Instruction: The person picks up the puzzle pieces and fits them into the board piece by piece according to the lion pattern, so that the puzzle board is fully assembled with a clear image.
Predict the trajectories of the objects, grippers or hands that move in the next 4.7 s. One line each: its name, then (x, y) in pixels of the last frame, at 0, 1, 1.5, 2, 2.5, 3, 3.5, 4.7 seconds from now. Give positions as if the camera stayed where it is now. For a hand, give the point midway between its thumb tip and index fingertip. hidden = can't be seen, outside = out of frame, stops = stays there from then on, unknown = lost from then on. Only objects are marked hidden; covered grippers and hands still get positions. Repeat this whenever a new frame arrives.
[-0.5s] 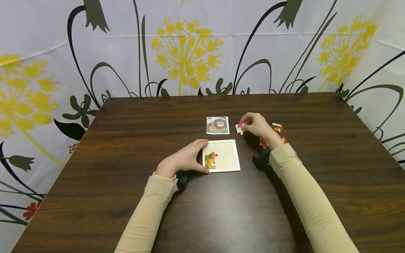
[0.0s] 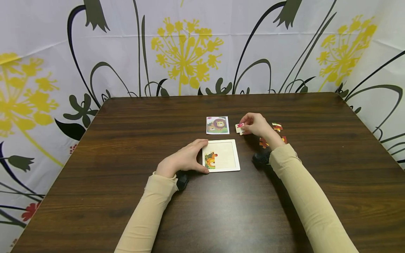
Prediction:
cream puzzle piece with pink mark: (240, 128) (234, 130) (229, 135) (218, 140) (211, 144) stops
right hand: (232, 126) (226, 128) (221, 132) (211, 137) (205, 141) (204, 142) stops

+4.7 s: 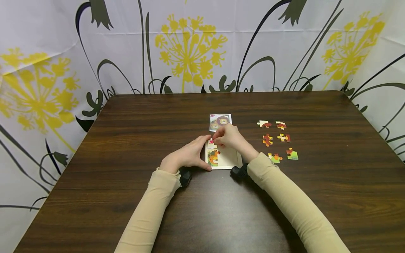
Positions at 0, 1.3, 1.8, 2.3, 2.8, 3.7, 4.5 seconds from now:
right hand: (206, 141) (204, 142) (206, 140) (211, 140) (225, 141) (253, 144) (258, 131)

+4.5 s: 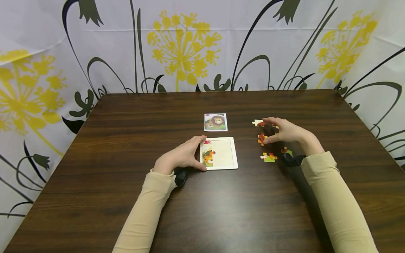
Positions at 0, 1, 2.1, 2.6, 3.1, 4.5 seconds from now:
cream and dark red puzzle piece: (259, 123) (259, 123) (259, 125) (259, 126) (259, 127) (240, 129)
right hand: (254, 131) (253, 122) (252, 125) (251, 125) (250, 127) (230, 127)

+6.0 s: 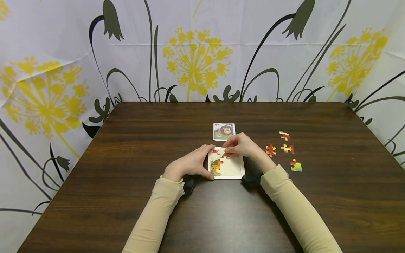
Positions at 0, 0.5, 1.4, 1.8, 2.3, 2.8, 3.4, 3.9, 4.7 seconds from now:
right hand: (216, 150) (215, 150) (213, 150) (214, 150) (214, 150) (215, 151) (214, 151) (224, 148) (252, 146)

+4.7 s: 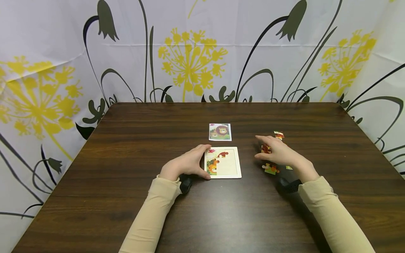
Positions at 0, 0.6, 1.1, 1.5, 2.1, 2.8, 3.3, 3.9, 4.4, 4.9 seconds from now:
red and orange puzzle piece: (266, 149) (266, 149) (266, 149) (267, 149) (266, 148) (265, 148) (265, 148) (263, 147) (260, 148) (251, 146)
right hand: (247, 145) (258, 148) (259, 148) (258, 149) (257, 148) (257, 149) (255, 149) (253, 148) (249, 144) (240, 142)

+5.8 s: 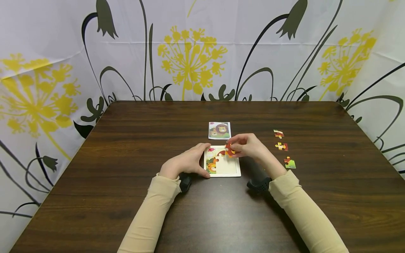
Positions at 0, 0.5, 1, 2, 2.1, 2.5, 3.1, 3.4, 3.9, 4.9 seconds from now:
red and orange puzzle piece: (230, 150) (223, 156) (221, 160) stops
right hand: (221, 145) (216, 150) (213, 154) (212, 155) stops

